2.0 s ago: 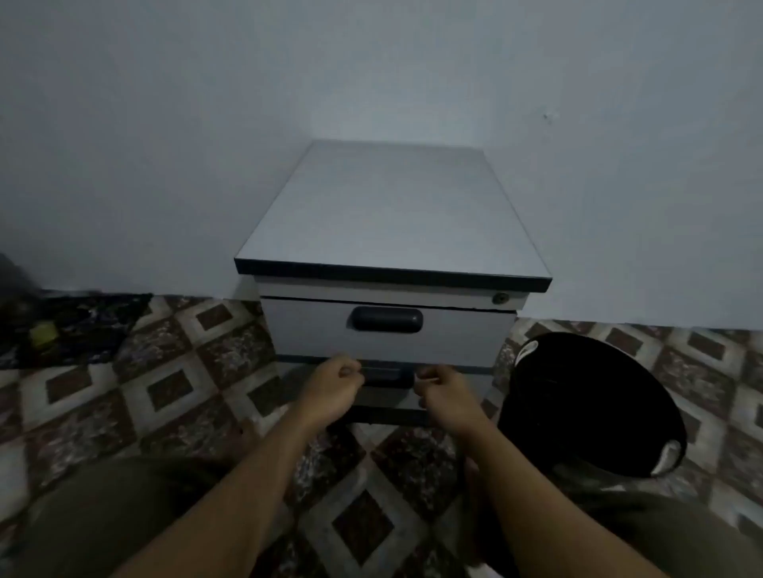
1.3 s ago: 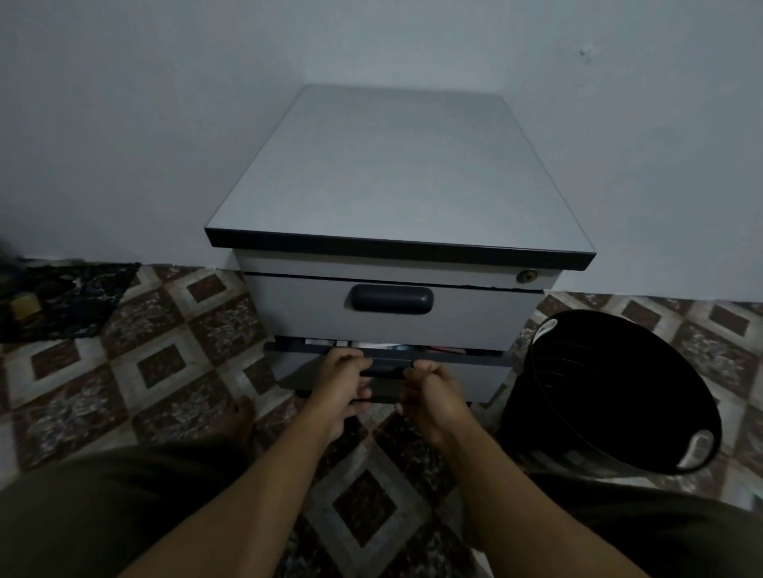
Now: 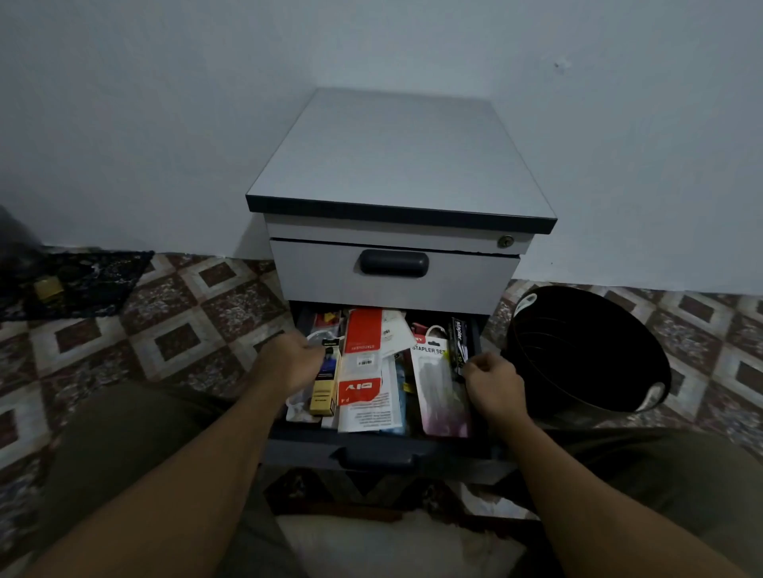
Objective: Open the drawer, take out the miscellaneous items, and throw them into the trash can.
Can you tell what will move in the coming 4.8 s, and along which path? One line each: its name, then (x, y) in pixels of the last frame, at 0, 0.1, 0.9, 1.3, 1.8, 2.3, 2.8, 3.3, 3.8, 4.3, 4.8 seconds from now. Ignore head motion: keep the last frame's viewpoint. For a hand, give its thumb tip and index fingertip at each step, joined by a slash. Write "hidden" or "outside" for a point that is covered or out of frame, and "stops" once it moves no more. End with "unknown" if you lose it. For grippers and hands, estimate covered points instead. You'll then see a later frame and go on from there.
lower cabinet drawer: (381, 399) (381, 400) (379, 419) stops
bundle of red, white and pink stapler packaging: (381, 373) (381, 373) (381, 373) (381, 373) (385, 386) (382, 374) (387, 370) (393, 370) (397, 372) (399, 369) (400, 351)
left hand: (317, 343)/(311, 361) (320, 338)/(313, 334) (327, 372)/(305, 336) (346, 367)/(332, 340) (373, 386)/(361, 358) (375, 368)/(362, 374) (386, 375)/(342, 334) (385, 377)/(356, 346) (385, 389)/(361, 358) (379, 382)/(358, 354) (396, 373)/(359, 318)
right hand: (468, 367)/(463, 368) (464, 363)/(465, 356) (464, 389)/(471, 373) (446, 385)/(463, 359) (416, 394)/(443, 366) (410, 396)/(425, 362) (400, 395)/(439, 360) (396, 389)/(420, 368) (398, 396)/(420, 368) (402, 394)/(421, 372) (408, 386)/(423, 352)

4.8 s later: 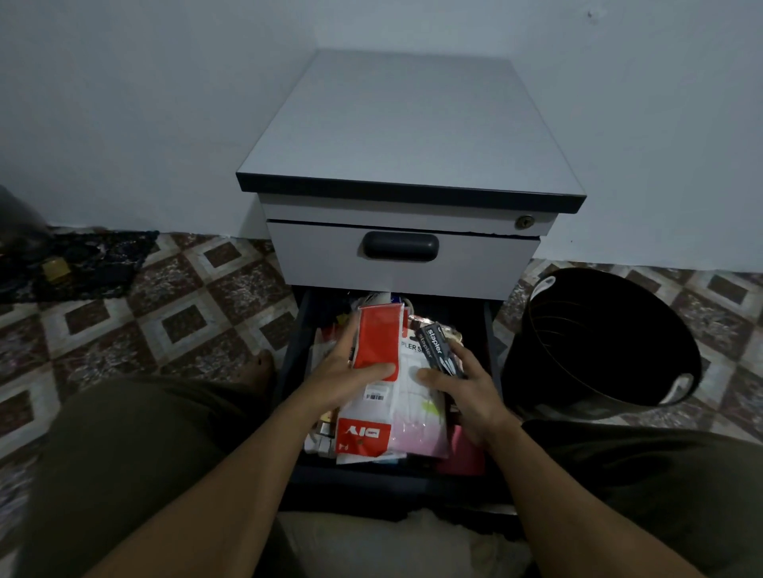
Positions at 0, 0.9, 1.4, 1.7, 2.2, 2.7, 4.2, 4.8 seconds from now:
bundle of red, white and pink stapler packaging: (393, 381) (396, 376) (404, 365) (407, 357) (407, 348) (415, 351) (693, 280) (609, 332)
left hand: (402, 366)/(363, 305) (403, 348)/(374, 306) (401, 336)/(382, 292) (407, 331)/(381, 279) (413, 316)/(388, 264) (422, 315)/(418, 266) (753, 216)/(751, 183) (636, 300)/(644, 274)
right hand: (415, 379)/(431, 341) (408, 373)/(423, 328) (414, 360)/(439, 308) (416, 353)/(439, 303) (422, 337)/(447, 291) (430, 336)/(453, 285) (752, 254)/outside (638, 317)/(647, 299)

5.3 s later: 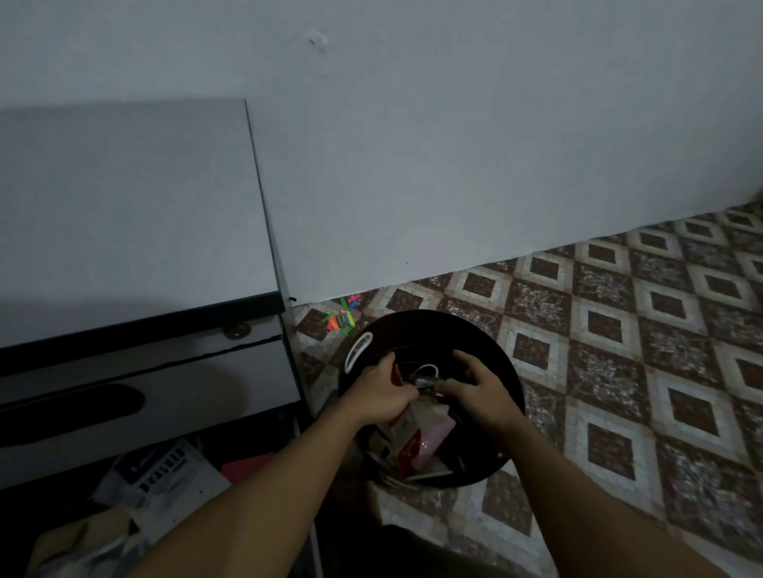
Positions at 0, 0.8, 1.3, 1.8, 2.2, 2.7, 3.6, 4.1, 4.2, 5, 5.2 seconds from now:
bundle of red, white and pink stapler packaging: (414, 429) (395, 434) stops
stack of white and blue packaging cards: (155, 507) (155, 507) outside outside outside outside outside outside outside outside outside
left hand: (418, 386)/(392, 350) (104, 521)/(101, 450) (76, 566)/(90, 500) (86, 553)/(104, 504) (90, 558)/(94, 519) outside/(72, 543) outside/(58, 576) outside outside outside outside
right hand: (436, 380)/(452, 350) (186, 497)/(189, 459) (167, 528)/(168, 487) (149, 523)/(156, 484) (162, 515)/(164, 494) (185, 529)/(179, 531) (190, 534)/(189, 530) outside outside outside outside

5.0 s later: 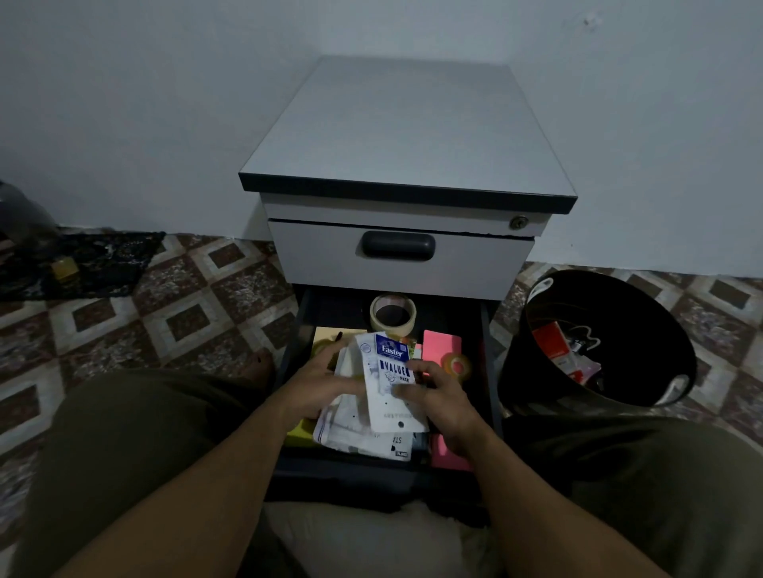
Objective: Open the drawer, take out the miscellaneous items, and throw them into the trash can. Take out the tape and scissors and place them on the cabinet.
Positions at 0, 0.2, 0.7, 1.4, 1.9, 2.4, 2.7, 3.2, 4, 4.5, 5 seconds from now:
stack of white and blue packaging cards: (374, 396) (374, 391) (375, 389) (381, 382) (401, 339) (456, 333) (556, 329) (623, 333) (579, 360) stops
left hand: (366, 392)/(355, 347) (369, 375)/(358, 344) (367, 390)/(356, 338) (375, 392)/(357, 327) (387, 343)/(383, 299) (448, 332)/(440, 288) (546, 327)/(540, 285) (625, 324)/(614, 295) (593, 317)/(570, 298) (462, 289)/(461, 280) (357, 350)/(351, 329)
right hand: (394, 393)/(402, 370) (391, 389)/(401, 363) (388, 392)/(399, 362) (390, 384)/(399, 353) (407, 339)/(415, 310) (465, 331)/(472, 302) (568, 322)/(570, 296) (644, 327)/(646, 308) (635, 327)/(636, 317) (526, 304)/(521, 299) (427, 350)/(423, 337)

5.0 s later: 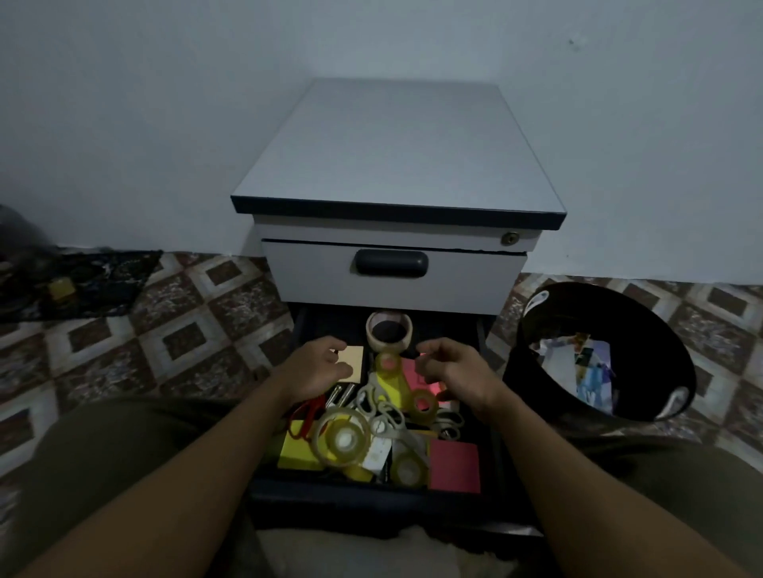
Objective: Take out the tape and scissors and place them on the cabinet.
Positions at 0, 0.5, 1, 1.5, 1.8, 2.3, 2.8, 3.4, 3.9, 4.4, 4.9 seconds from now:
small yellow tape roll: hidden hidden (333, 376) (339, 349) (324, 298) (291, 165) (290, 161) stops
small yellow tape roll: (421, 405) (422, 402) (420, 403) (417, 360) (407, 295) (381, 162) (359, 159) (381, 161) stops
left hand: (352, 369)/(346, 347) (354, 396)/(337, 350) (332, 391)/(340, 356) (348, 358)/(350, 324) (344, 314)/(344, 265) (307, 174)/(290, 126) (304, 171)/(293, 141) (302, 170)/(285, 140) (304, 170)/(279, 134) (273, 203)/(264, 186) (365, 404)/(365, 376)
right hand: (422, 368)/(418, 354) (411, 410)/(416, 383) (406, 410)/(412, 382) (408, 376)/(409, 342) (397, 316)/(396, 268) (369, 170)/(372, 131) (344, 163)/(354, 138) (362, 161)/(379, 137) (371, 156)/(388, 128) (443, 201)/(439, 182) (408, 417)/(413, 394)

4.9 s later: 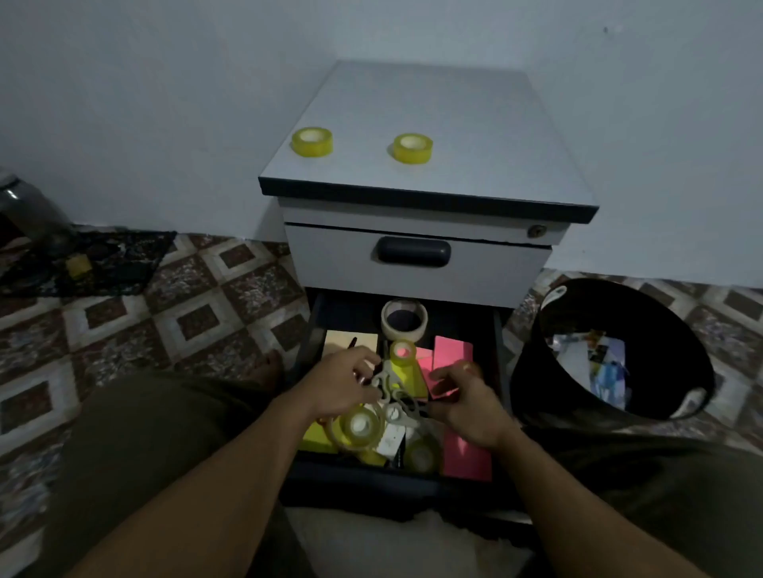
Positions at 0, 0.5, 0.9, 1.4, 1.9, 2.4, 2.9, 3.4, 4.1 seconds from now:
small yellow tape roll: (360, 423) (368, 423) (365, 423) (373, 399) (404, 352) (396, 353) stops
small yellow tape roll: (422, 454) (419, 452) (416, 454) (421, 426) (447, 376) (451, 366) (448, 366) (430, 369) (430, 379)
small yellow tape roll: (467, 371) (467, 371) (467, 371) (467, 371) (467, 371) (467, 371) (467, 371) (427, 383) (428, 392)
left hand: (383, 391)/(383, 363) (372, 439)/(382, 397) (356, 425)/(379, 398) (362, 388)/(378, 369) (395, 350)/(400, 329) (391, 349)/(396, 339) (403, 375)/(402, 337) stops
right hand: (425, 405)/(431, 383) (409, 454)/(414, 417) (424, 443)/(420, 425) (435, 429)/(434, 415) (450, 372)/(456, 365) (445, 376)/(447, 365) (433, 385)/(439, 358) (426, 388)/(432, 365) (418, 398)/(425, 359)

